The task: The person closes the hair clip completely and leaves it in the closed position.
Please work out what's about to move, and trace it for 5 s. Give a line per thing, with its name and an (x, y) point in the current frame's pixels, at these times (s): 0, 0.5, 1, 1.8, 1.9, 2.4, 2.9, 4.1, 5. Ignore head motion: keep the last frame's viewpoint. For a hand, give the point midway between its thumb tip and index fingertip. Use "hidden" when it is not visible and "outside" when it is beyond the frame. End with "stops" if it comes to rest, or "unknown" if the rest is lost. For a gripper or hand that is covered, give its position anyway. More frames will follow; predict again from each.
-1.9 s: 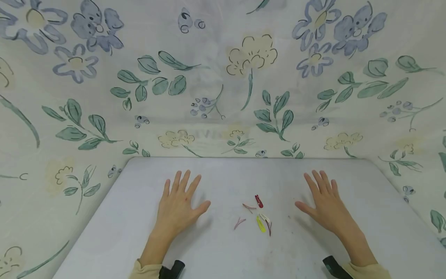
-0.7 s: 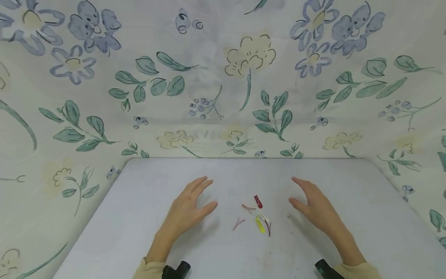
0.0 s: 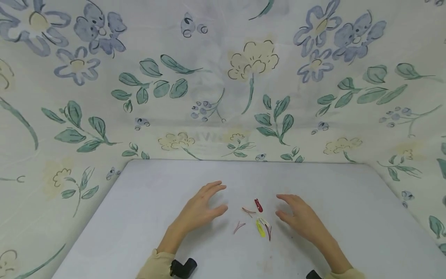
red hair clip: (259, 205) (259, 205) (259, 205) (259, 204) (259, 204) (259, 206) (259, 206) (254, 201) (246, 196)
left hand: (215, 195) (233, 196) (243, 195) (246, 201) (245, 203) (245, 205) (245, 204) (238, 201) (228, 195)
right hand: (264, 203) (254, 207) (250, 203) (249, 205) (248, 206) (247, 208) (247, 208) (245, 201) (237, 197)

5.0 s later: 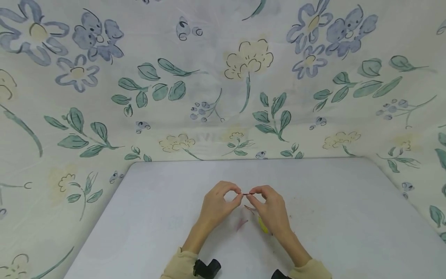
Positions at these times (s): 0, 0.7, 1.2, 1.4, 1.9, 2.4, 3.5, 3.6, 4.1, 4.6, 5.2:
red hair clip: (246, 194) (243, 195) (243, 195) (244, 195) (243, 194) (242, 195) (237, 201) (235, 202) (227, 201) (221, 202) (214, 205)
left hand: (229, 193) (227, 194) (227, 195) (228, 196) (227, 196) (227, 196) (224, 201) (222, 201) (215, 201) (209, 202) (203, 206)
right hand: (237, 194) (235, 194) (236, 194) (237, 195) (236, 194) (236, 194) (228, 202) (226, 202) (219, 201) (214, 202) (209, 205)

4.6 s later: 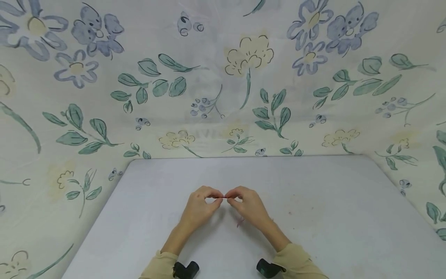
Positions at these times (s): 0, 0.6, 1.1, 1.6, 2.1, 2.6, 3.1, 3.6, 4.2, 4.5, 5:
red hair clip: (223, 197) (215, 202) (214, 206) stops
left hand: (211, 197) (205, 201) (203, 204) (203, 207) (202, 207) (203, 206) (205, 203) (214, 199) (230, 197) (234, 201) (236, 204)
right hand: (216, 197) (210, 201) (206, 204) (209, 206) (209, 206) (210, 203) (218, 201) (234, 195) (244, 197) (243, 201) (242, 204)

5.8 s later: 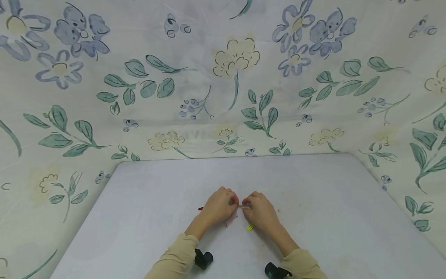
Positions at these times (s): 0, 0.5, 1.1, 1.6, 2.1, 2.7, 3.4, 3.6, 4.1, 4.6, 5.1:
orange hair clip: (242, 206) (242, 206) (242, 205) (241, 203) (239, 199) (234, 195) stops
left hand: (225, 204) (225, 204) (225, 203) (224, 201) (222, 198) stops
right hand: (232, 206) (232, 206) (232, 206) (231, 203) (229, 199) stops

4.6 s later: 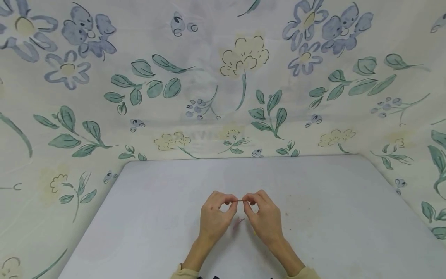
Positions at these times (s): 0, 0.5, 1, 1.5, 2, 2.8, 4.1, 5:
orange hair clip: (240, 200) (241, 200) (240, 200) (239, 201) (239, 201) (234, 197) (226, 195) (229, 200)
left hand: (225, 201) (225, 201) (225, 201) (225, 202) (226, 202) (220, 197) (211, 196) (215, 201)
right hand: (234, 201) (234, 201) (233, 201) (231, 201) (231, 201) (225, 197) (217, 194) (221, 199)

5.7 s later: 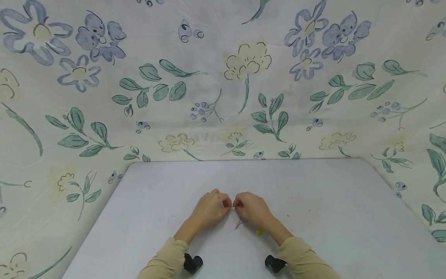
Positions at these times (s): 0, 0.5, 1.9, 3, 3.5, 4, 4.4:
left hand: (218, 207) (218, 208) (225, 211) (225, 224) stops
right hand: (224, 206) (223, 207) (239, 204) (232, 216) stops

